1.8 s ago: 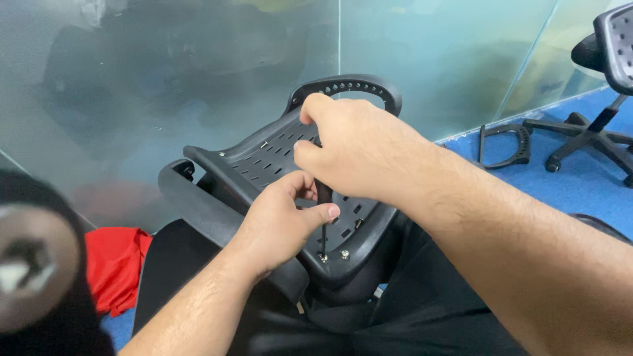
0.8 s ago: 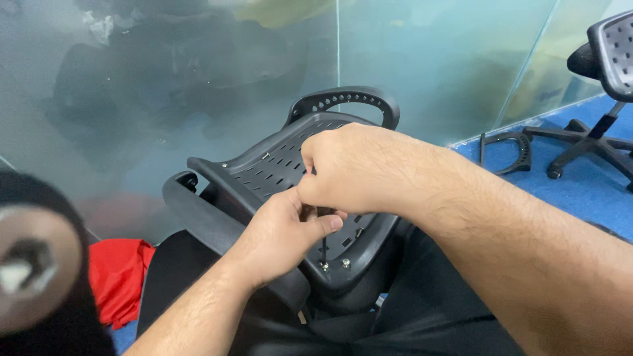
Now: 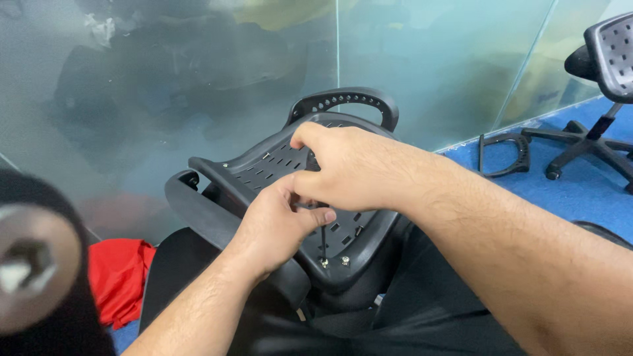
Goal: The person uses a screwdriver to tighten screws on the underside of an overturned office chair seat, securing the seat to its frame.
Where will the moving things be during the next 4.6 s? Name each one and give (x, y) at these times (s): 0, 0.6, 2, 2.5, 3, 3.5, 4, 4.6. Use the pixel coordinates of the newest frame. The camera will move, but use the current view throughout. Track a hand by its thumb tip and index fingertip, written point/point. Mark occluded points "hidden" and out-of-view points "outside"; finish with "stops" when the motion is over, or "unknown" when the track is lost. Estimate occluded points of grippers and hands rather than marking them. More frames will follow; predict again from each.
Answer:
left hand: (330, 218)/(323, 201) (325, 205)/(330, 197) (337, 210)/(334, 202) (334, 197)/(344, 193) (333, 200)/(341, 193) (332, 210)/(330, 199) (331, 209)/(334, 199) (330, 206)/(328, 201)
right hand: (288, 176)/(295, 143) (323, 184)/(328, 168) (310, 175)/(308, 151) (321, 186)/(319, 158) (324, 187)/(321, 177) (313, 184)/(313, 175) (303, 162)/(330, 163) (305, 163)/(324, 154)

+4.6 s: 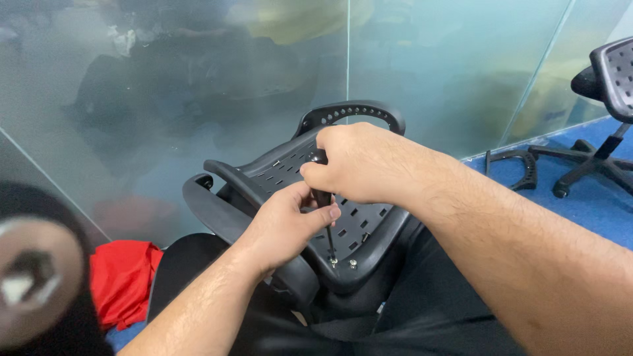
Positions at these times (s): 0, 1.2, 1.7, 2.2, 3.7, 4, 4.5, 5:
black-handled screwdriver: (323, 199) (320, 194) (322, 195) (320, 194) (331, 197) (328, 205) (332, 207) (331, 216)
left hand: (336, 212)/(334, 207) (336, 201)/(339, 193) (335, 206)/(340, 192) (336, 209)/(335, 199) (340, 214)/(332, 197) (350, 216)/(347, 210) (299, 251)/(281, 242) (289, 308)/(299, 264)
right hand: (314, 169)/(332, 161) (318, 176)/(305, 168) (308, 174)/(312, 162) (304, 161)/(303, 155) (324, 172)/(321, 152) (321, 188)/(321, 157) (332, 199)/(325, 169) (342, 209)/(327, 185)

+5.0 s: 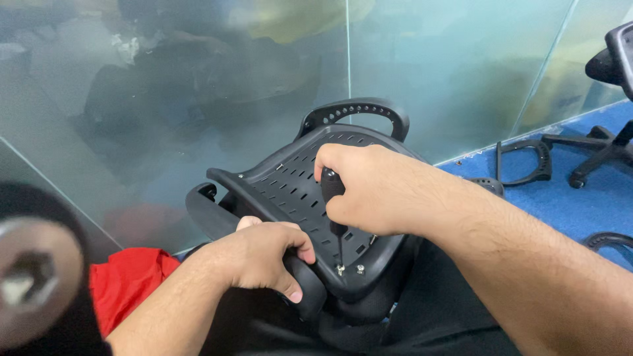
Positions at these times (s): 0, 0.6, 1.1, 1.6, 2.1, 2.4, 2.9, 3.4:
black-handled screwdriver: (336, 216) (353, 202) (349, 207) (380, 179) (379, 209) (380, 211) (371, 216) (354, 214)
left hand: (296, 308)/(306, 264) (314, 289)/(310, 249) (312, 300)/(314, 243) (314, 270)/(310, 233) (312, 266)/(309, 237) (312, 266)/(309, 237) (312, 250)/(308, 232) (368, 222)/(353, 207)
right hand: (347, 209)/(331, 184) (342, 178)/(371, 188) (323, 179)/(343, 191) (369, 145)/(381, 164) (370, 178)/(379, 187) (376, 181)/(384, 192) (359, 191)/(365, 191) (339, 184)/(364, 180)

